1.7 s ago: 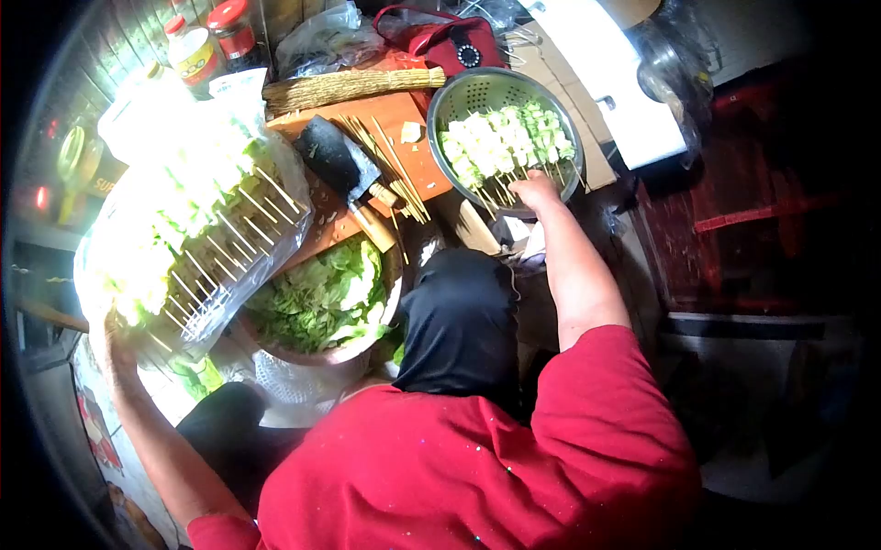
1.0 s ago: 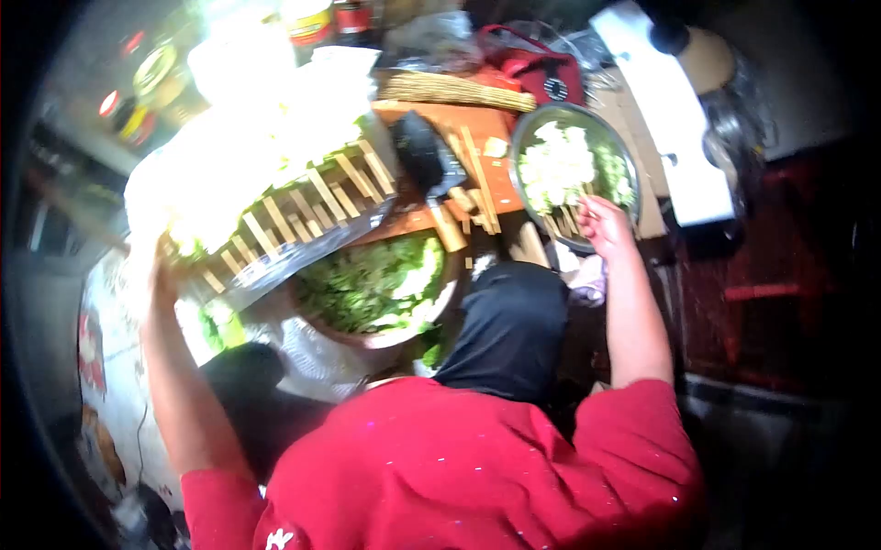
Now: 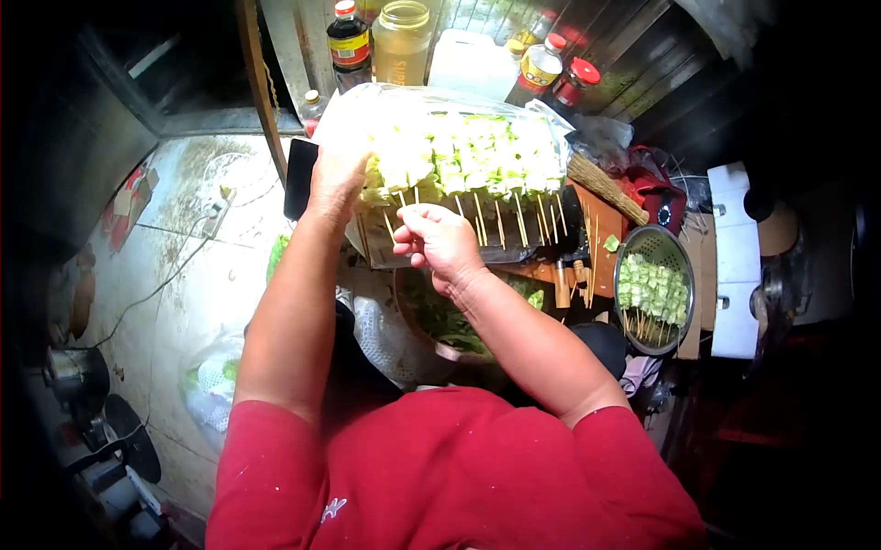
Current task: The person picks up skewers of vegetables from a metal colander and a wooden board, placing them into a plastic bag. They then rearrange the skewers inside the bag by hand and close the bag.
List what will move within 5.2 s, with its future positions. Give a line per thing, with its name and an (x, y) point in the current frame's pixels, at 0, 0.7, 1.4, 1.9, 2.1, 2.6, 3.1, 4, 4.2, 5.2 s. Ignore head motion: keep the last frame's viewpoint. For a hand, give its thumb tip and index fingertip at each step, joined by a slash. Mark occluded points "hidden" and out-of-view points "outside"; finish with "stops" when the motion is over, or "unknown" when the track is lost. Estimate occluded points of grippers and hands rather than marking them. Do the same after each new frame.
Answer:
clear plastic bag of skewers: (447, 172) (454, 178) (465, 187) (448, 187) (445, 184) (440, 182) (441, 186) (450, 177) stops
bunch of lettuce skewers: (406, 158) (435, 160) hidden hidden hidden hidden hidden hidden hidden hidden
bunch of lettuce skewers: hidden hidden (675, 292) (675, 292) (681, 296) (681, 295) (692, 276) (460, 153) (462, 155) hidden
left hand: (373, 142)/(370, 129) (393, 148)/(369, 135) (399, 155)/(389, 133) (375, 142)/(361, 139) (367, 144)/(353, 140) (356, 145)/(341, 142) (362, 171)/(351, 148) (384, 164)/(366, 143) (391, 162)/(375, 143) (386, 152)/(365, 131)
right hand: (411, 209)/(405, 216) (426, 215)/(420, 225) (627, 284)/(623, 284) (646, 319)/(650, 319) (654, 323)/(662, 324) (660, 329)/(664, 327) (681, 312)/(675, 313) (458, 211)/(446, 218) (461, 211)/(450, 221) (464, 170)/(473, 138)

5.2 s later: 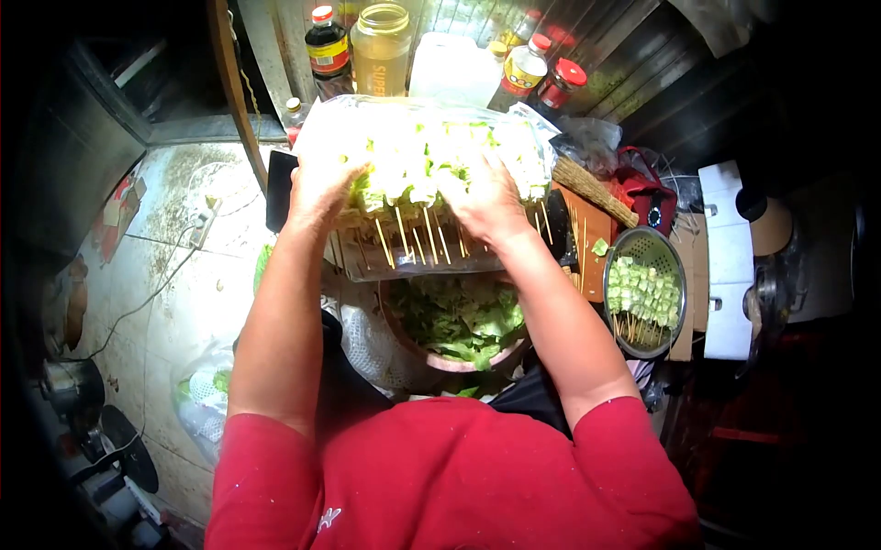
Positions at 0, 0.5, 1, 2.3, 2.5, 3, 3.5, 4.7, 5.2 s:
bunch of lettuce skewers: hidden hidden (696, 314) (668, 301) (671, 296) (676, 266) (548, 163) (491, 169) (489, 167)
left hand: (363, 163)/(342, 141) (358, 162)/(350, 141) (347, 158)/(345, 134) (327, 149)/(313, 152) (328, 153)/(320, 155) (344, 158)/(338, 151) (359, 162)/(348, 145) (355, 177)/(347, 154) (349, 177)/(351, 160)
right hand: (441, 181)/(450, 148) (410, 180)/(413, 156) (461, 194)/(480, 148) (675, 335)/(676, 335) (686, 325)/(685, 327) (681, 309)/(673, 306) (558, 231)/(545, 226) (487, 232)/(475, 234) (489, 231)/(479, 232)

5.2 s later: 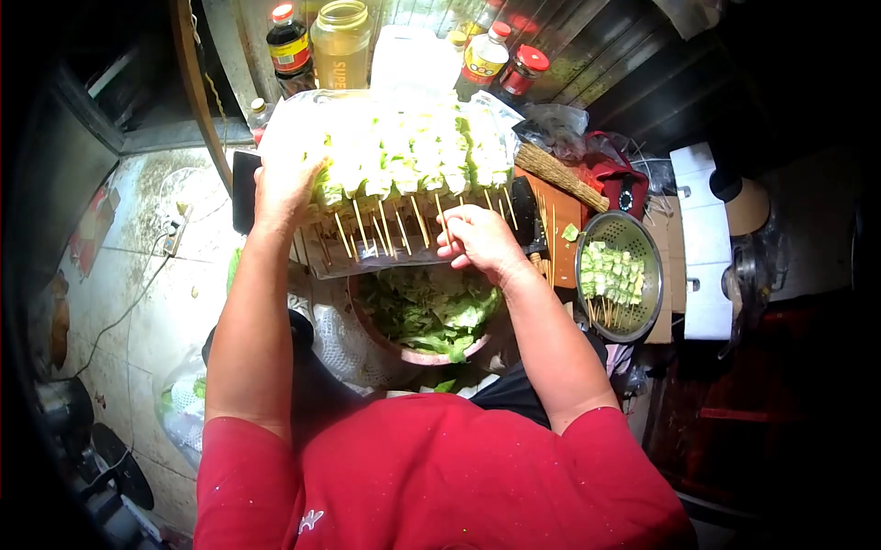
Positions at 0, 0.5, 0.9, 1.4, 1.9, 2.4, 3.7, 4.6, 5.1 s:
left hand: (309, 174)/(310, 156) (325, 160)/(301, 143) (323, 167)/(297, 146) (314, 160)/(302, 150) (322, 158)/(301, 147) (323, 162)/(303, 138) (323, 156)/(293, 148) (317, 157)/(291, 147) (322, 155)/(299, 138)
right hand: (449, 219)/(440, 221) (464, 225)/(451, 228) (468, 218)/(454, 219) (459, 221)/(455, 229) (429, 160)/(434, 134) (428, 163)/(429, 140) (469, 71)/(468, 74) (517, 137)/(519, 137) (522, 173)/(523, 166)

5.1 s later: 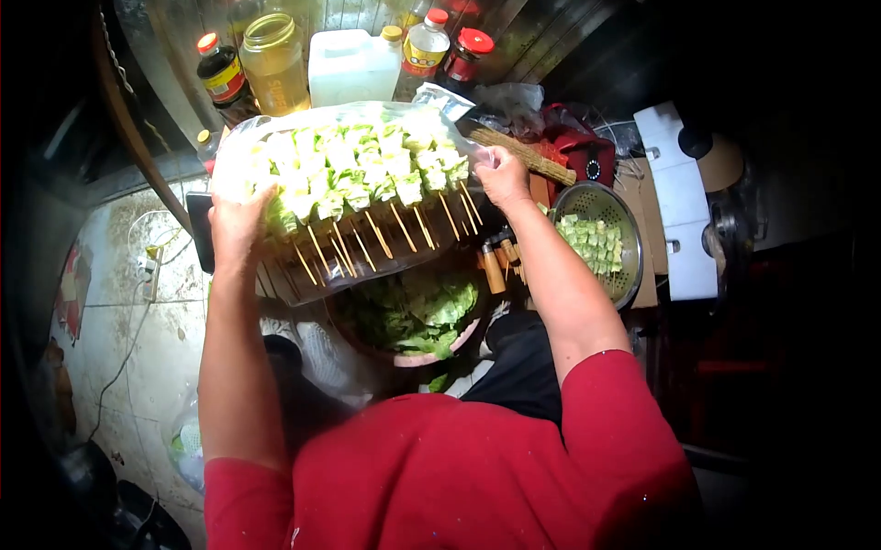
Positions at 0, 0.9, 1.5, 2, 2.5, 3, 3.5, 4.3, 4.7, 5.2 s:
clear plastic bag of skewers: (347, 197) (365, 201) (386, 194) (375, 185) (369, 184) (351, 181) (354, 183) (351, 187) (348, 182) (339, 192)
left hand: (269, 187)/(244, 172) (270, 184)/(263, 168) (275, 181)/(266, 157) (266, 182)/(258, 169) (268, 186)/(254, 173) (266, 187)/(244, 177) (271, 185)/(241, 183) (274, 186)/(258, 174) (252, 174)/(249, 169) (229, 210)/(226, 212)
right hand: (479, 164)/(480, 156) (509, 245)/(506, 245) (558, 189)/(542, 147) (551, 146)/(534, 130) (470, 127)/(475, 119) (462, 89)/(457, 94) (463, 102)/(462, 101) (441, 144)/(432, 138) (441, 154)/(431, 148) (438, 146)/(432, 142)

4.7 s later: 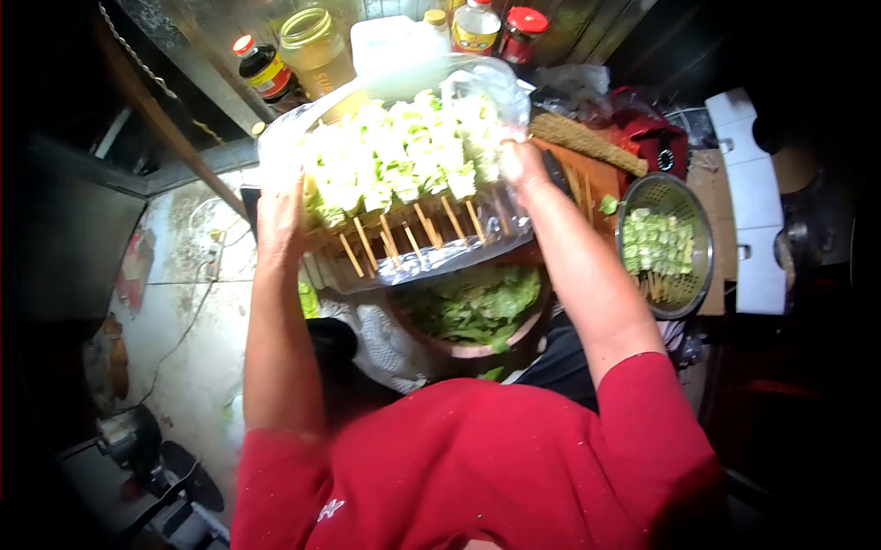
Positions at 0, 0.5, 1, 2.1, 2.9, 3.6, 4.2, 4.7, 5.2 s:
clear plastic bag of skewers: (399, 172) (389, 183) (407, 180) (429, 169) (440, 167) (450, 162) (460, 157) (456, 159) (476, 165)
left hand: (297, 168)/(296, 162) (274, 204)/(272, 206) (309, 172)/(301, 168) (432, 147)/(412, 148) (437, 149)/(420, 143) (492, 127)/(483, 126) (467, 109)/(464, 103) (443, 113)/(443, 101) (444, 114)/(447, 101)
right hand: (499, 142)/(489, 135) (496, 133)/(491, 129) (497, 137)/(491, 128) (516, 126)/(504, 120) (516, 124)/(495, 119) (487, 131)/(478, 109) (514, 123)/(511, 110) (489, 123)/(502, 100) (483, 156)/(494, 128)

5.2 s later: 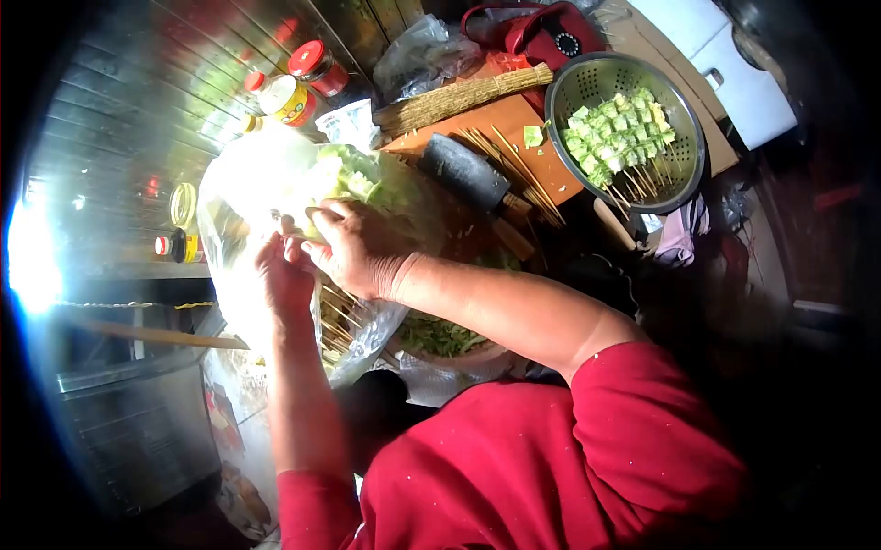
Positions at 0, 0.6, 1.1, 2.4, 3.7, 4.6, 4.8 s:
clear plastic bag of skewers: (317, 247) (316, 249) (311, 266) (305, 274) (321, 246) stops
left hand: (269, 229)/(268, 214) (268, 231)/(264, 223) (268, 242)/(271, 223) (327, 264)/(310, 240) (364, 191)/(368, 169) (376, 183)/(364, 169) (379, 197)/(373, 169)
right hand: (302, 249)/(299, 214) (329, 241)/(319, 213) (343, 185)/(344, 179) (329, 195)/(318, 175) (392, 145)/(390, 141) (368, 143)/(365, 139) (390, 123)/(384, 125)

